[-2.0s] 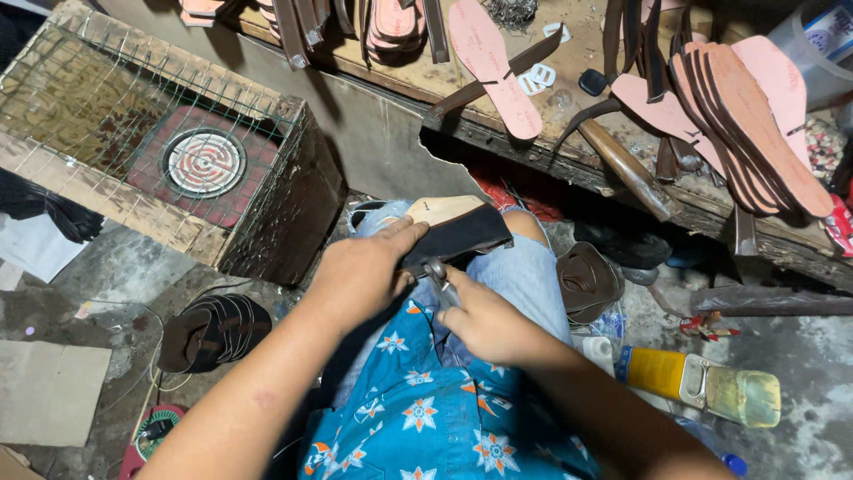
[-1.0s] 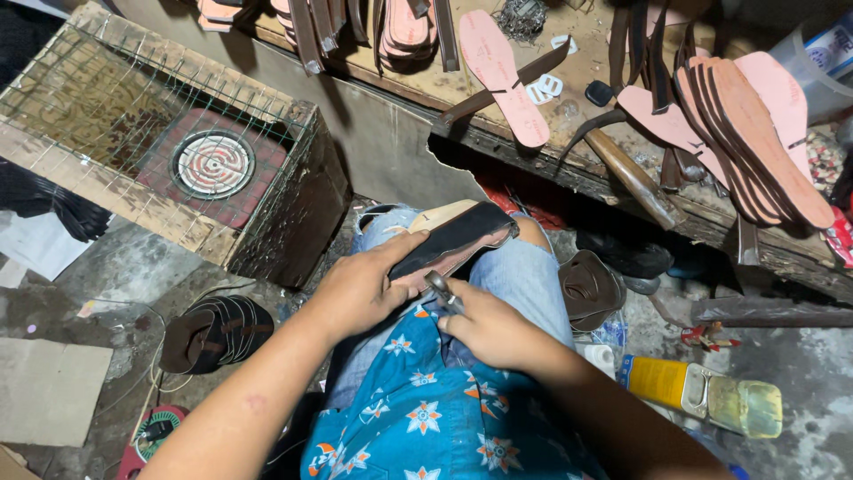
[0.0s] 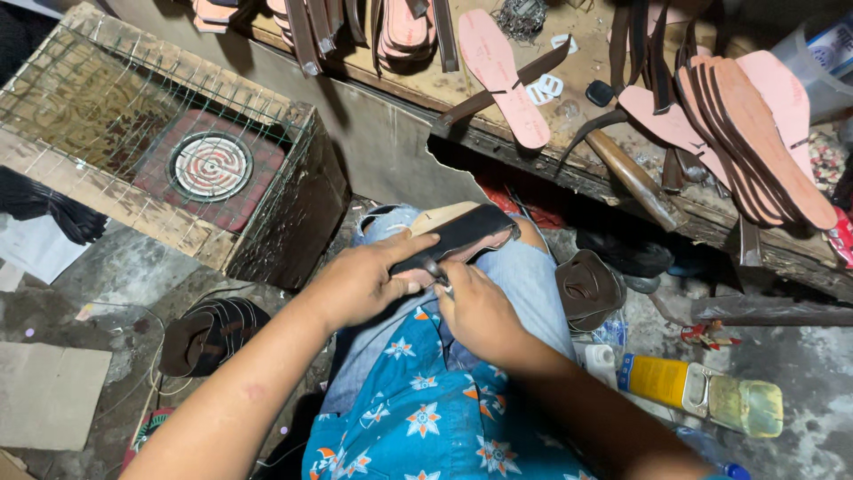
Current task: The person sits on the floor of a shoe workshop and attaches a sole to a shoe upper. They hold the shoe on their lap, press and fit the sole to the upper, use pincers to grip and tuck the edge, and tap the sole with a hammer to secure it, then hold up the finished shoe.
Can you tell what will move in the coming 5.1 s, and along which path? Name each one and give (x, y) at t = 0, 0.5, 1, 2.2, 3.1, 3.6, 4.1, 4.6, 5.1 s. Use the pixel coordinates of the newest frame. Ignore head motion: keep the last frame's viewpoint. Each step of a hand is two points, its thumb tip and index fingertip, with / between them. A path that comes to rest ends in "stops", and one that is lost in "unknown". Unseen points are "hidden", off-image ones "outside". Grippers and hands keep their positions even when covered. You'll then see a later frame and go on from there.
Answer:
black shoe on a last with pink insole: (440, 243) (442, 248) (440, 245) (448, 246) (452, 245) (455, 248) (459, 249) (441, 259) (434, 255)
metal pincers: (444, 283) (443, 290) hidden (451, 280) (458, 268) (503, 303) (494, 304) (501, 308) (521, 363)
left hand: (422, 287)/(434, 237) (420, 304)/(439, 251) (413, 266)/(424, 242) (425, 280)/(438, 247) (444, 252)/(438, 225) (450, 243)/(429, 220) (471, 233)/(431, 240) (440, 272)/(444, 221) (403, 283)/(401, 267)
right hand: (435, 292)/(441, 269) (471, 310)/(471, 296) (456, 299)/(454, 277) (474, 305)/(470, 297) (480, 292)/(473, 279) (506, 328)/(494, 290) (500, 327)/(488, 288) (500, 327)/(492, 290) (604, 233)/(636, 193)

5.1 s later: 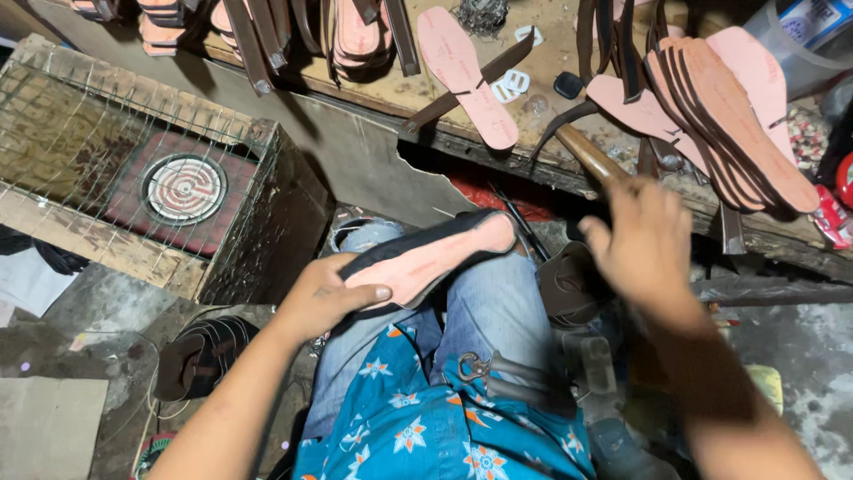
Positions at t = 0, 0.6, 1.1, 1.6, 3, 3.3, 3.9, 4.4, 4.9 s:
black shoe on a last with pink insole: (413, 264) (420, 277) (422, 277) (414, 275) (419, 262) (427, 251) (431, 280) (447, 264) (448, 255)
wooden-handled hammer: (593, 160) (567, 253) (503, 285) (487, 310) (493, 217) (598, 172) stops
left hand: (383, 296)/(382, 278) (385, 301)/(393, 282) (392, 301)/(398, 280) (396, 297)/(402, 273) (389, 294)/(375, 262) (410, 277)/(391, 248) (461, 305)/(476, 303) (425, 295)/(412, 237) (410, 296)/(416, 249)
right hand: (586, 227)/(616, 185) (563, 300)/(567, 281) (501, 310)/(513, 293) (470, 325)/(473, 289) (512, 261)/(500, 212) (592, 206)/(588, 163) (487, 283)/(479, 239) (483, 249)/(481, 229) (488, 397)/(499, 349)

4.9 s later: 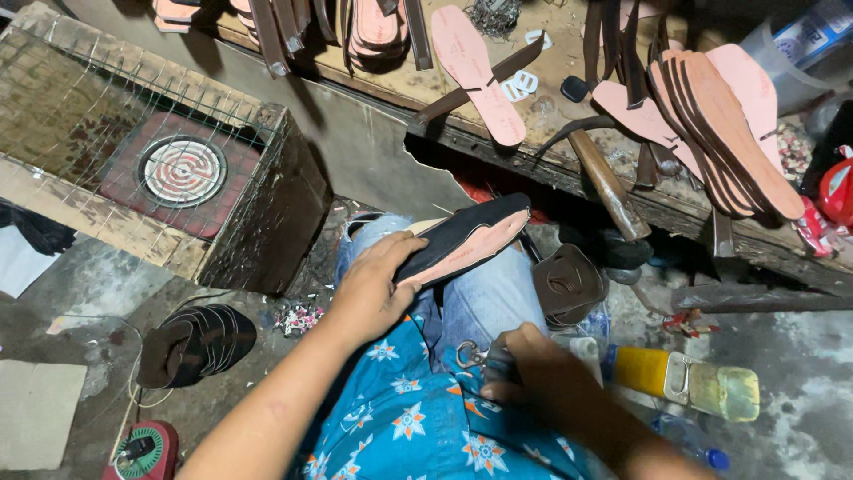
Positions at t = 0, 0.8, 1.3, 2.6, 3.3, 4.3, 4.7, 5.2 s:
metal pincers: (493, 363) (461, 276) (438, 283) (454, 277) (467, 268) (473, 264) (482, 258) (483, 257)
left hand: (411, 286)/(420, 240) (426, 285)/(428, 241) (419, 282)/(415, 242) (427, 276)/(424, 228) (435, 273)/(427, 225) (449, 257)/(433, 214) (451, 271)/(428, 222) (447, 264)/(430, 221)
right hand: (484, 389)/(496, 343) (472, 290)/(485, 273) (450, 302)/(453, 278) (475, 302)/(478, 291) (487, 286)/(491, 275) (495, 284)/(496, 271) (500, 278)/(503, 268) (485, 269)/(493, 253)

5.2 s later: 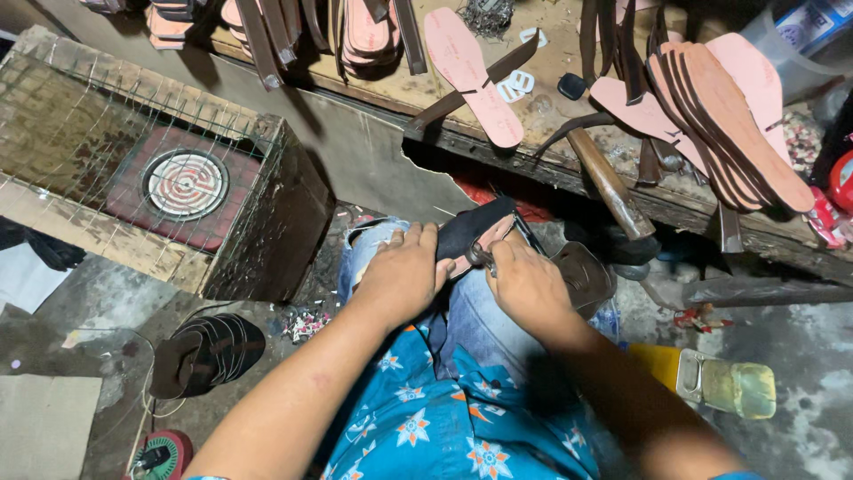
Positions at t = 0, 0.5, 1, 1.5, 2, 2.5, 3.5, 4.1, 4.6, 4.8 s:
black shoe on a last with pink insole: (449, 240) (456, 234) (459, 237) (460, 231) (464, 237) (465, 236) (463, 241) (454, 269) stops
metal pincers: (484, 261) (488, 256) (490, 258) (483, 254) (483, 260) (503, 258) (521, 381) stops
wooden-handled hammer: (604, 176) (604, 176) (604, 176) (604, 176) (604, 176) (604, 176) (604, 176) (589, 225) (552, 282) (533, 292)
left hand: (450, 268)/(431, 225) (457, 249)/(441, 217) (460, 259)/(442, 223) (461, 243)/(450, 212) (466, 246)/(454, 216) (466, 250)/(455, 219) (470, 264)/(455, 222) (461, 287)/(469, 238) (465, 286)/(478, 235) (467, 282)/(479, 232)
right hand: (489, 272)/(496, 255) (495, 273)/(498, 249) (507, 272)/(520, 258) (502, 267)/(504, 253) (503, 283)/(505, 275) (504, 284)/(495, 256) (520, 345)/(533, 302) (581, 255)/(577, 230) (546, 315)/(554, 306) (533, 313)/(553, 310)

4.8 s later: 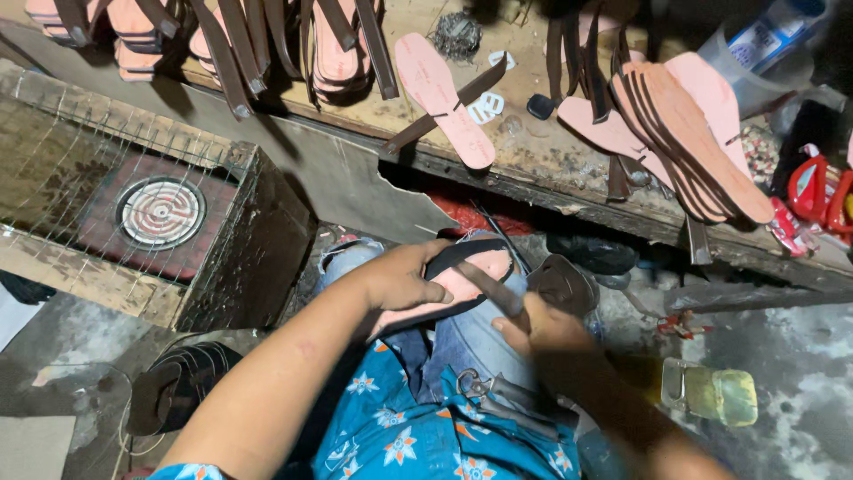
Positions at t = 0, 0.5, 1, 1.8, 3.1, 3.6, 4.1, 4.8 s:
black shoe on a last with pink insole: (437, 288) (426, 288) (420, 284) (428, 286) (377, 325) (369, 289) (408, 297) (425, 319)
metal pincers: (510, 399) (510, 399) (510, 399) (510, 399) hidden (511, 373) hidden hidden
wooden-handled hammer: (513, 309) (519, 296) (481, 307) (532, 231) (572, 181) stops
left hand: (448, 301)/(459, 250) (397, 317)/(404, 262) (403, 307)/(407, 258) (398, 319)/(402, 262) (315, 305)/(389, 284) (307, 251)/(383, 252) (417, 297)/(409, 263) (441, 355)/(389, 301)
right hand: (516, 329)/(536, 324) (510, 318)/(513, 304) (472, 327)/(478, 299) (530, 255)/(551, 235) (436, 434)/(431, 386) (511, 396)/(512, 370) (481, 304)/(474, 262) (464, 245)/(416, 259)

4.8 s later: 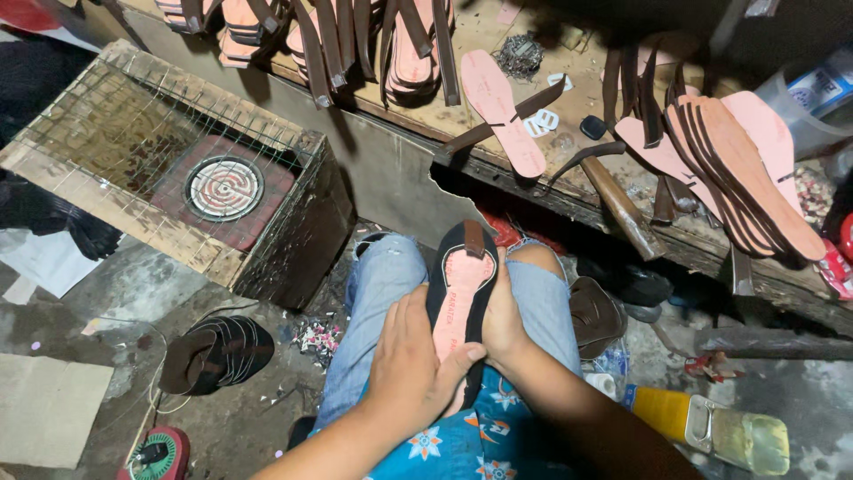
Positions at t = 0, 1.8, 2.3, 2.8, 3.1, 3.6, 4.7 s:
black shoe on a last with pink insole: (460, 313) (207, 213) (207, 212) (139, 323) (47, 390) (177, 265) (325, 305)
metal pincers: hidden hidden hidden hidden (579, 405) (499, 348) hidden
left hand: (474, 348)/(428, 291) (210, 238)/(178, 239) (194, 235)/(170, 232) (196, 336)/(119, 345) (107, 383)/(72, 384) (151, 277)/(217, 235) (227, 254)/(271, 237)

